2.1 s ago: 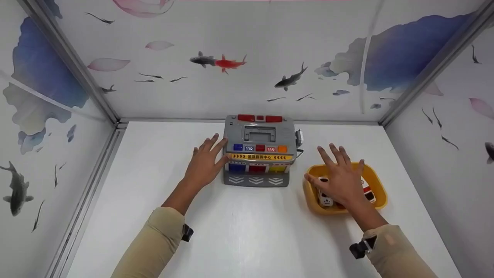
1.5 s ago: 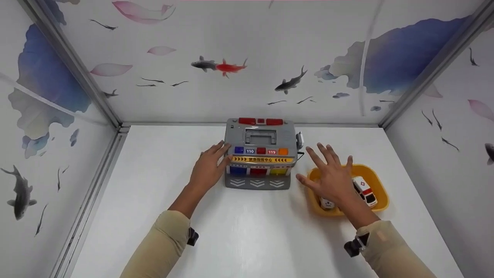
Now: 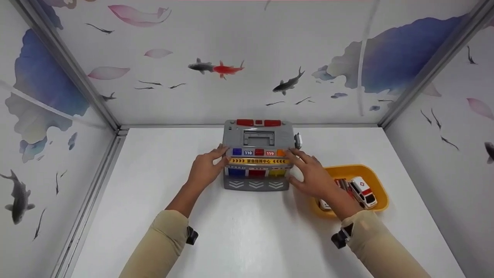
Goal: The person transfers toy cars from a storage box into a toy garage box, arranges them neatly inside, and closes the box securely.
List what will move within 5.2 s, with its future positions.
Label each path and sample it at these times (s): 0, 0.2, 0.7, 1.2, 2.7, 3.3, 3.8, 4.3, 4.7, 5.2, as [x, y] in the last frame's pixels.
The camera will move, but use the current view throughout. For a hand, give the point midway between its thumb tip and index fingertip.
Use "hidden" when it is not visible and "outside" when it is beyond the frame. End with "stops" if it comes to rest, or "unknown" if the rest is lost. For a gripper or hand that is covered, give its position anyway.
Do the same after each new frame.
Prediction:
white toy ambulance: [363, 192] [363, 192] [363, 192] [363, 192] [356, 187] [358, 190] [360, 192] [358, 188] [358, 186] [356, 184]
right hand: [289, 164] [289, 164] [290, 164] [291, 165] [354, 182] [359, 188] [355, 191] [356, 190] [356, 188] [353, 185]

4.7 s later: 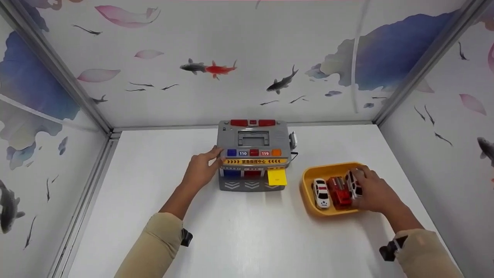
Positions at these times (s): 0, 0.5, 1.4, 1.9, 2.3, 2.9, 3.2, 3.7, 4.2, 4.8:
white toy ambulance: [354, 184] [351, 182] [321, 186] [306, 192] [298, 197] [291, 206] [285, 209] [277, 205] [273, 200] [271, 193]
right hand: [352, 185] [349, 183] [319, 182] [304, 190] [296, 196] [289, 207] [282, 210] [275, 204] [275, 204] [277, 196]

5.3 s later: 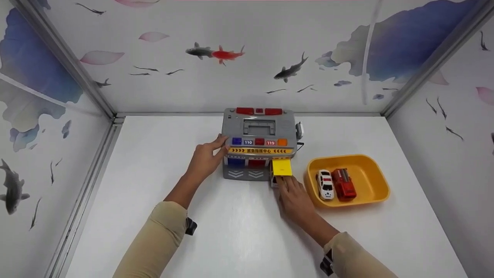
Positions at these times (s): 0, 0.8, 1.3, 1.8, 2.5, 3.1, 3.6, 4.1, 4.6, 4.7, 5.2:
right hand: [281, 185] [281, 185] [278, 189] [280, 189] [276, 184] [277, 185] [277, 185] [294, 183] [289, 160] [286, 160] [283, 160]

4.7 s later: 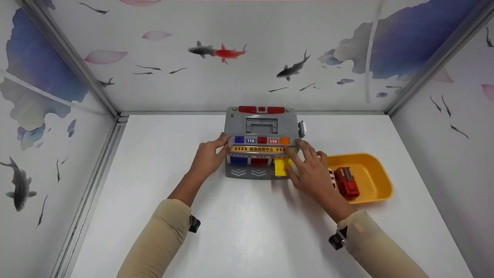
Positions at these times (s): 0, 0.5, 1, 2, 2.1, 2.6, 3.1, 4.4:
right hand: [288, 158] [286, 158] [286, 155] [287, 152] [286, 153] [285, 152] [286, 153] [270, 154]

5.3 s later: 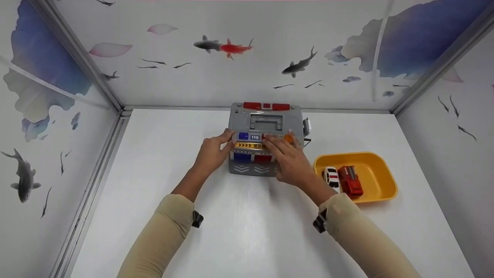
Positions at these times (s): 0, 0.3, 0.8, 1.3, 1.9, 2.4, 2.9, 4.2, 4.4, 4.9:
right hand: [273, 152] [273, 153] [273, 154] [276, 154] [292, 163] [308, 168] [325, 170] [346, 181] stops

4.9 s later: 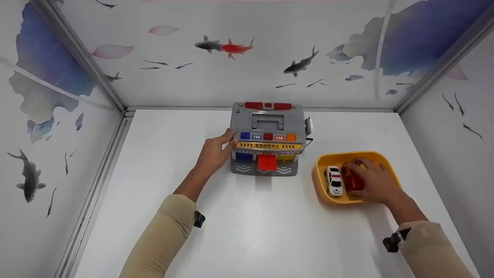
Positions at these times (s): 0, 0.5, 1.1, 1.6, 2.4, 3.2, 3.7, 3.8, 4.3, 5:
red toy fire truck: [353, 179] [354, 177] [340, 175] [327, 176] [308, 178] [294, 185] [284, 188] [282, 188] [276, 188] [267, 186]
right hand: [348, 180] [349, 177] [335, 176] [323, 178] [303, 180] [291, 187] [280, 189] [278, 189] [271, 187] [267, 185]

